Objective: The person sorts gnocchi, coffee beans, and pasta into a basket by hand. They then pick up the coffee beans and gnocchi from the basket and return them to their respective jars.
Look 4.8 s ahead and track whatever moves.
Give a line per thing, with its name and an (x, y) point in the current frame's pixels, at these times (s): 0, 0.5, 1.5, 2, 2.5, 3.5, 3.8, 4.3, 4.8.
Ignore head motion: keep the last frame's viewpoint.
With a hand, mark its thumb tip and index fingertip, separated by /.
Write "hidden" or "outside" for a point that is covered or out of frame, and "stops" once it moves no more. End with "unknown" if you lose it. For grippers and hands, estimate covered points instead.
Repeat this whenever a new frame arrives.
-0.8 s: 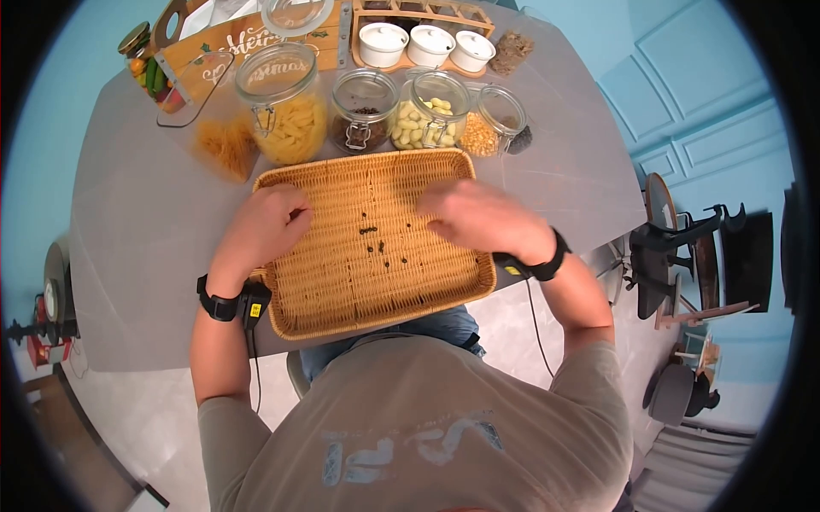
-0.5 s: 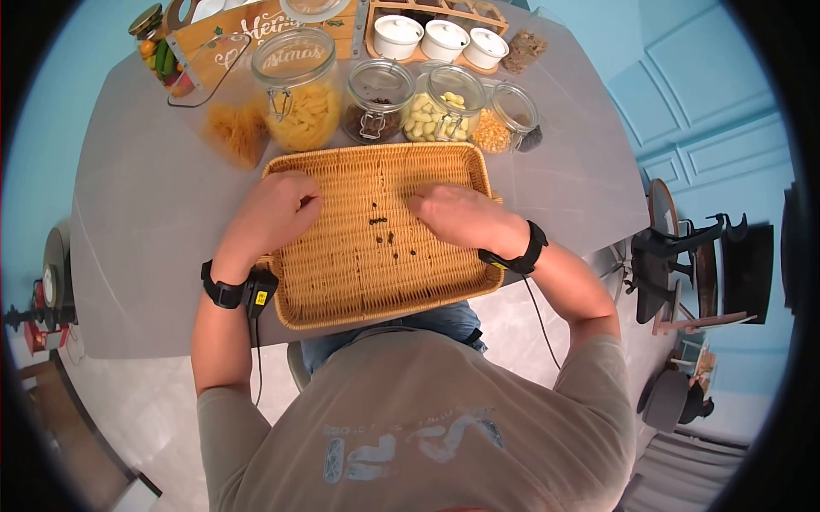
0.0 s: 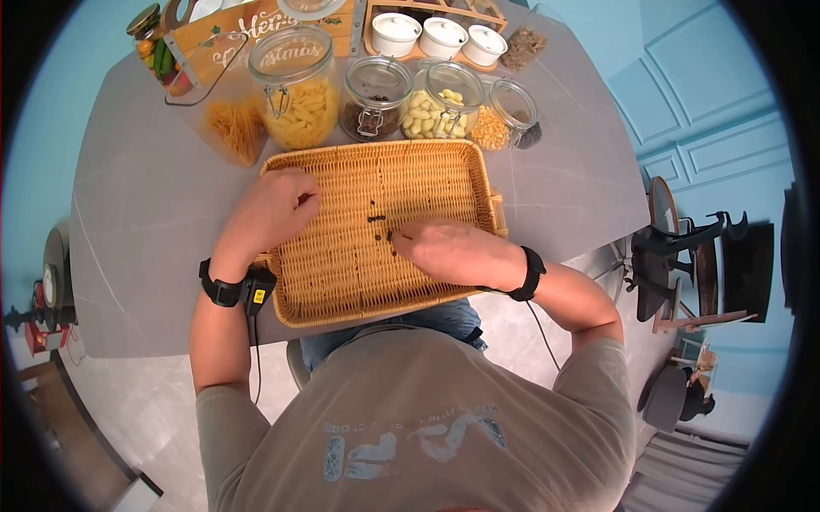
right hand: (418, 255)/(415, 248) (475, 181)/(465, 170) (391, 224)/(383, 207) (392, 233)/(388, 223) (402, 233)/(391, 230) (461, 156)/(452, 141) (383, 210)/(372, 197) (385, 228)/(376, 222) (380, 240)/(373, 237)

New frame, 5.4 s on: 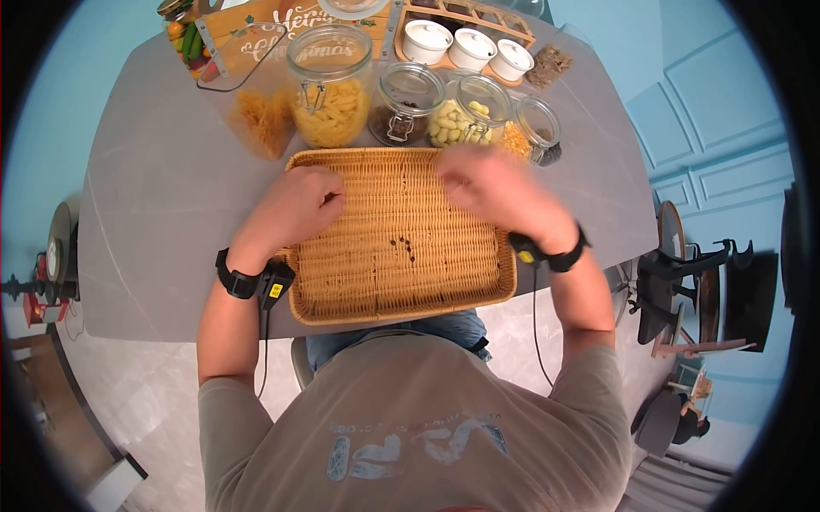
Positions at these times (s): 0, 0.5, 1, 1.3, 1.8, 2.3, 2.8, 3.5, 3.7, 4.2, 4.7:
right hand: (454, 183)/(448, 172) (582, 126)/(583, 123) (504, 173)/(501, 167) (413, 250)/(414, 238) (439, 217)/(432, 207) (588, 121)/(590, 114) (438, 257)/(435, 248) (424, 257)/(416, 252) (416, 261)/(409, 255) (507, 164)/(505, 154) (584, 125)/(584, 118)

